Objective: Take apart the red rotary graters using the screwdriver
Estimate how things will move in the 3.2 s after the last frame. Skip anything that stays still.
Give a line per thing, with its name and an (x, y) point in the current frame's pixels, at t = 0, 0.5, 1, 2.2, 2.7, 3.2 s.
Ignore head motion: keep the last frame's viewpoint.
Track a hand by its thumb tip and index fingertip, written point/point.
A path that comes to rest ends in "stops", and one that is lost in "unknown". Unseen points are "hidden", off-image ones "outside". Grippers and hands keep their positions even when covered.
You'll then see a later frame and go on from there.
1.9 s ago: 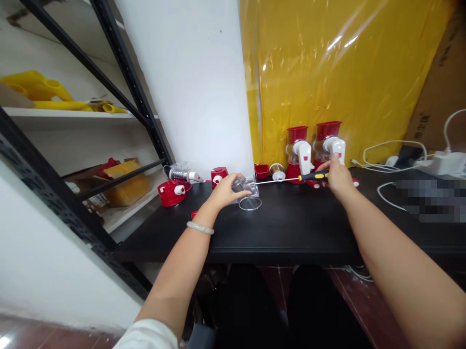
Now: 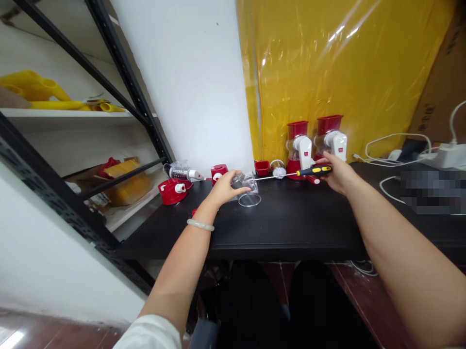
right hand: (323, 153)/(321, 162) (313, 166)/(318, 162) (316, 161)/(320, 165) (316, 163)/(321, 155) (314, 156)/(316, 164) (317, 163)/(319, 168)

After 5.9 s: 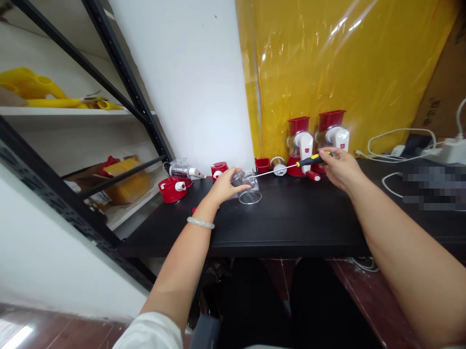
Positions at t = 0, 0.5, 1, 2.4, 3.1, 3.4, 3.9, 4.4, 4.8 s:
black and yellow screwdriver: (296, 165) (297, 167) (297, 169) (297, 170) (307, 163) (309, 163) (306, 169) (306, 170) (307, 163)
clear plastic grater housing: (246, 185) (246, 185) (246, 185) (246, 185) (245, 184) (240, 174) (243, 171) stops
left hand: (250, 188)/(243, 172) (250, 187)/(243, 172) (250, 188)/(243, 172) (249, 187)/(242, 172) (249, 188)/(243, 170) (242, 184)/(252, 163) (248, 177)/(258, 173) (246, 175)/(258, 169) (248, 181)/(248, 157)
right hand: (317, 150)/(321, 152) (324, 155)/(325, 153) (319, 158)/(321, 162) (319, 158)/(323, 166) (336, 156)/(334, 153) (337, 153)/(338, 153) (334, 158)/(330, 156) (332, 158)/(330, 157) (336, 155)/(333, 153)

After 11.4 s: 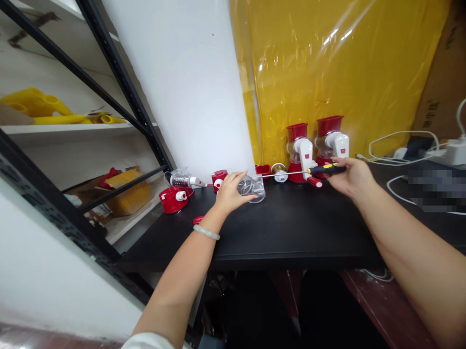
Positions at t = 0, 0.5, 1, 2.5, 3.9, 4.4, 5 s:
clear plastic grater housing: (249, 187) (249, 188) (248, 187) (248, 186) (248, 186) (248, 186) (248, 175)
left hand: (256, 196)/(250, 172) (256, 197)/(250, 172) (256, 196)/(249, 172) (254, 197)/(248, 172) (253, 197)/(247, 172) (253, 197)/(247, 171) (256, 184)/(265, 182)
right hand: (332, 162)/(336, 158) (327, 165)/(335, 163) (336, 156)/(328, 168) (323, 162)/(328, 174) (328, 159)/(333, 163) (328, 158)/(336, 163) (348, 160)/(348, 161)

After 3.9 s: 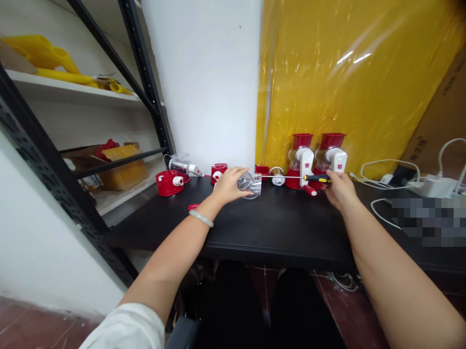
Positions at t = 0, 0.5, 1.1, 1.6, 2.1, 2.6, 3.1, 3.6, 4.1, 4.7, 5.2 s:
clear plastic grater housing: (248, 182) (248, 182) (250, 172) (257, 181) (258, 183) (258, 183) (250, 164) (250, 178) (243, 169) (237, 173) (222, 163)
small clear plastic mounting plate: hidden hidden (256, 189) (259, 199) (258, 201) (258, 201) (252, 182) (252, 192) stops
left hand: (251, 194)/(250, 169) (251, 193)/(250, 168) (256, 182)/(265, 182) (260, 190)/(272, 194) (252, 191)/(272, 189) (259, 178)/(243, 150) (252, 157)/(243, 151) (254, 167)/(246, 162) (243, 157)/(236, 158) (231, 160)/(229, 164) (202, 159)/(210, 160)
right hand: (325, 171)/(330, 175) (326, 170)/(332, 176) (343, 175)/(342, 176) (340, 175)/(341, 177) (340, 175)/(340, 177) (338, 176)/(340, 177) (341, 175)/(342, 177) (340, 176)/(341, 177) (339, 176)/(340, 177) (337, 176)/(337, 177) (334, 175)/(330, 176)

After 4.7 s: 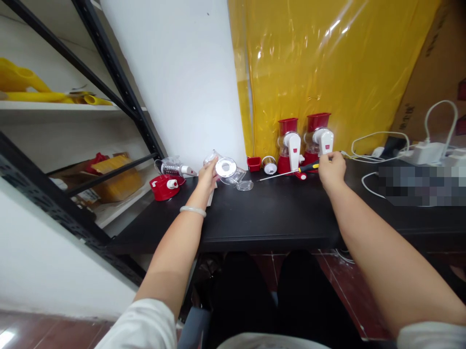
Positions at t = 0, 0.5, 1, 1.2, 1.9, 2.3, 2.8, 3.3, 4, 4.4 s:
black and yellow screwdriver: (297, 171) (294, 173) (305, 191) (304, 190) (278, 186) stops
clear plastic grater housing: (225, 169) (210, 161) (209, 159) (210, 158) (223, 156) (225, 160) (227, 160) (226, 165) stops
left hand: (218, 157)/(217, 161) (190, 160)/(198, 160) (190, 161)/(197, 161) (191, 163)/(199, 162) (205, 162)/(214, 165) (211, 159)/(216, 161) (209, 166)/(205, 162) (209, 171)/(204, 167) (207, 172)/(205, 167) unknown
right hand: (324, 157)/(323, 159) (320, 157)/(317, 158) (324, 177)/(325, 184) (321, 186)/(323, 186) (282, 167)/(289, 165) (226, 150)/(245, 145) (220, 154)/(227, 141) (217, 163)/(222, 150) (217, 162)/(221, 150) (220, 152)/(224, 142)

